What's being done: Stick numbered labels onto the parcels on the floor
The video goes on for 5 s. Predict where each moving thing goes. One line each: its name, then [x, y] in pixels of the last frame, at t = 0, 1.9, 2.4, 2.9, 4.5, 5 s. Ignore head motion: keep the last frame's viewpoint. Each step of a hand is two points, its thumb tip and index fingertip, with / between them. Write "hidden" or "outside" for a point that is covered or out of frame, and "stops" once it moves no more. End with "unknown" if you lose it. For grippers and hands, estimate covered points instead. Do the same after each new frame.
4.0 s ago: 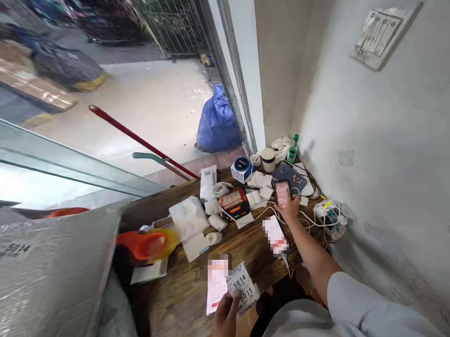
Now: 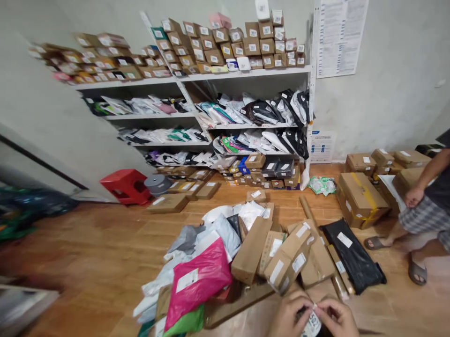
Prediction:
strip of numbered labels: [311, 323] [261, 150] [248, 148] [244, 158] hidden [253, 166]
white label numbered 5020: hidden hidden [248, 146] [246, 156] hidden hidden
left hand: [313, 311]/[318, 314] [259, 149]/[261, 153] [247, 147]/[249, 150] [244, 156]/[245, 158] [247, 166]/[245, 165] [250, 163]/[251, 166]
right hand: [316, 309]/[313, 314] [261, 146]/[263, 148] [249, 146]/[249, 147] [247, 156]/[248, 156] [249, 167]/[250, 170] [253, 166]/[254, 168]

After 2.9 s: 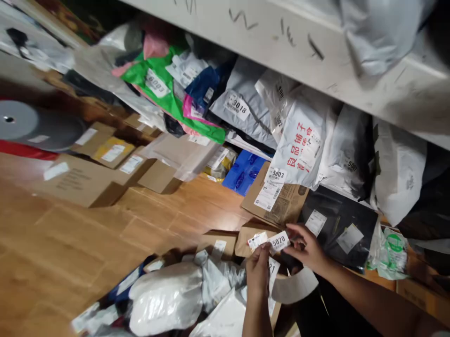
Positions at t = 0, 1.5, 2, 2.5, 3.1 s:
strip of numbered labels: [273, 276] hidden [292, 268] [311, 264] [313, 262]
left hand: [271, 243]/[274, 247] [268, 225]/[262, 211] [284, 250]/[285, 254] [309, 257]/[309, 254] [308, 254]/[310, 252]
right hand: [285, 251]/[285, 229] [275, 229]/[274, 230] [291, 265]/[292, 261] [314, 257]/[314, 253] [316, 253]/[315, 250]

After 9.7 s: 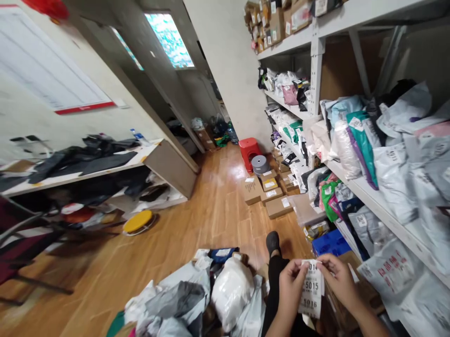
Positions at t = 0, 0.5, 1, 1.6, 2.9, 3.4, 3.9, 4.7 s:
strip of numbered labels: [311, 286] [216, 179] [221, 150] [230, 153] [250, 196] [252, 194] [250, 199] [252, 198]
left hand: [310, 262]/[309, 266] [215, 173]/[216, 181] [220, 146]/[223, 150] [230, 151]/[233, 152] [252, 194]/[252, 197] [254, 192]/[255, 194] [252, 197]/[252, 199] [253, 196]/[254, 199]
right hand: [317, 261]/[315, 264] [219, 172]/[220, 175] [226, 147]/[227, 149] [236, 152]/[236, 154] [252, 193]/[255, 194] [258, 198]/[262, 199] [261, 209]/[267, 212] [254, 200]/[257, 199]

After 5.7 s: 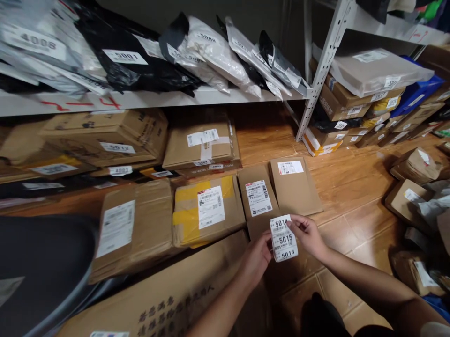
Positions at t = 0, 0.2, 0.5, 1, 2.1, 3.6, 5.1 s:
strip of numbered labels: [283, 238] [285, 240] [282, 240] [274, 251] [268, 253] outside outside
white label numbered 5014: hidden hidden hidden hidden hidden outside [151, 270]
left hand: [276, 231]/[279, 230] [276, 234]/[279, 233] [273, 235]/[275, 235] [270, 240]/[272, 238] [257, 251]/[260, 245] outside outside
right hand: [287, 222]/[281, 219] [288, 224]/[281, 222] [284, 224]/[278, 221] [278, 234]/[278, 229] [272, 234]/[273, 232] outside [157, 265]/[165, 267]

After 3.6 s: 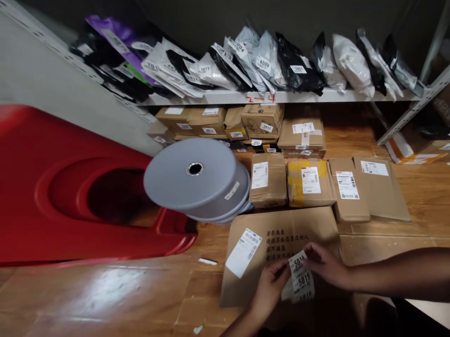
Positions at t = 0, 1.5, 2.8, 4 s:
strip of numbered labels: [301, 277] [260, 245] [266, 247] [264, 246]
white label numbered 5014: [298, 261] [267, 204] [267, 206] hidden
left hand: [297, 266]/[300, 265] [259, 233]/[258, 239] [261, 236]/[263, 242] [258, 236]/[259, 242]
right hand: [299, 262]/[303, 258] [273, 202]/[276, 205] [274, 201]/[275, 205] [262, 209]/[262, 206]

